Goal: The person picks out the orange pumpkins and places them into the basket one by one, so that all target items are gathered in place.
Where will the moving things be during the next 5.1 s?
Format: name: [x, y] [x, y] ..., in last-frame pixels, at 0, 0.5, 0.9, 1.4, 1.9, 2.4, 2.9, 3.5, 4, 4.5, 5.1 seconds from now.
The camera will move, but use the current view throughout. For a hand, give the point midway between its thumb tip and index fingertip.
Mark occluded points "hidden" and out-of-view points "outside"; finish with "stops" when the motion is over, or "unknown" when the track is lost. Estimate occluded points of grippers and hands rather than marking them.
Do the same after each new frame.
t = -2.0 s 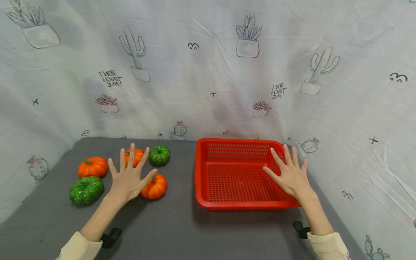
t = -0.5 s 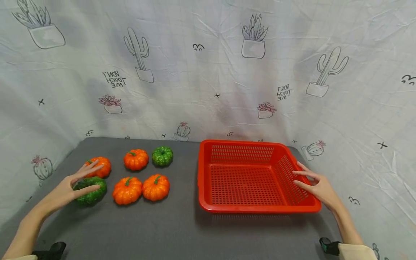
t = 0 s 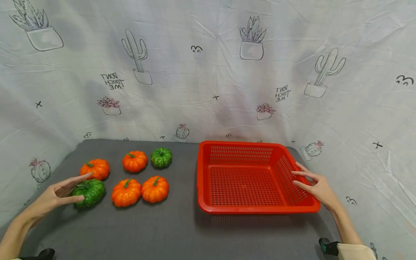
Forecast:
left hand: [83, 186] [83, 186] [78, 183] [86, 180] [92, 180] [111, 184] [117, 185] [119, 187] [123, 187] [130, 192] [134, 192]

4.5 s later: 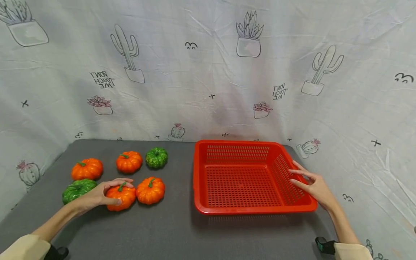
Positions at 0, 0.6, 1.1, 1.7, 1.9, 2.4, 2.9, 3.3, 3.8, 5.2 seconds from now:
orange pumpkin: [120, 196] [122, 198] [116, 189] [135, 179] [148, 174] [188, 158] [216, 145] [231, 138] [258, 137] [263, 157]
left hand: [123, 194] [128, 194] [121, 183] [141, 170] [153, 166] [195, 151] [223, 138] [239, 131] [265, 132] [269, 155]

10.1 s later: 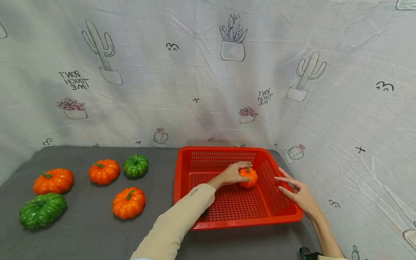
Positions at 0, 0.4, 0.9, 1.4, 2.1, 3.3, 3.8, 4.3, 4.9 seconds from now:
left hand: [251, 173] [251, 172] [252, 171] [252, 172] [252, 171] [250, 171] [239, 153] [221, 153] [168, 165]

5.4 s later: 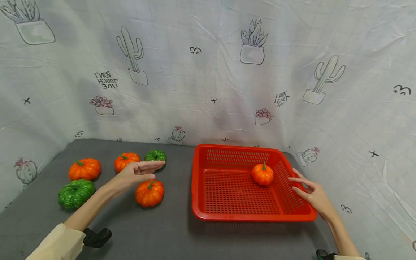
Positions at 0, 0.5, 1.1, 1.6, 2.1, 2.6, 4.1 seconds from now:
orange pumpkin: [150, 194] [150, 194] [150, 194] [150, 194] [152, 194] [151, 193] [181, 170]
left hand: [156, 170] [150, 179] [151, 185] [154, 190] [158, 192] [156, 190] [189, 163]

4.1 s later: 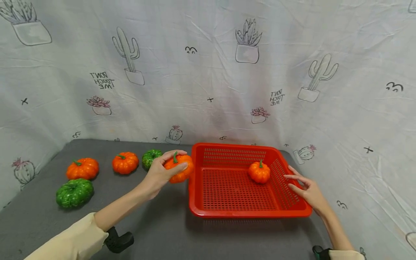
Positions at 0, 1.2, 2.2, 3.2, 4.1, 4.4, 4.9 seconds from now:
orange pumpkin: [178, 168] [250, 158] [275, 156] [271, 181] [271, 193] [270, 195] [271, 198]
left hand: [185, 160] [260, 152] [284, 153] [279, 179] [280, 192] [279, 195] [280, 199]

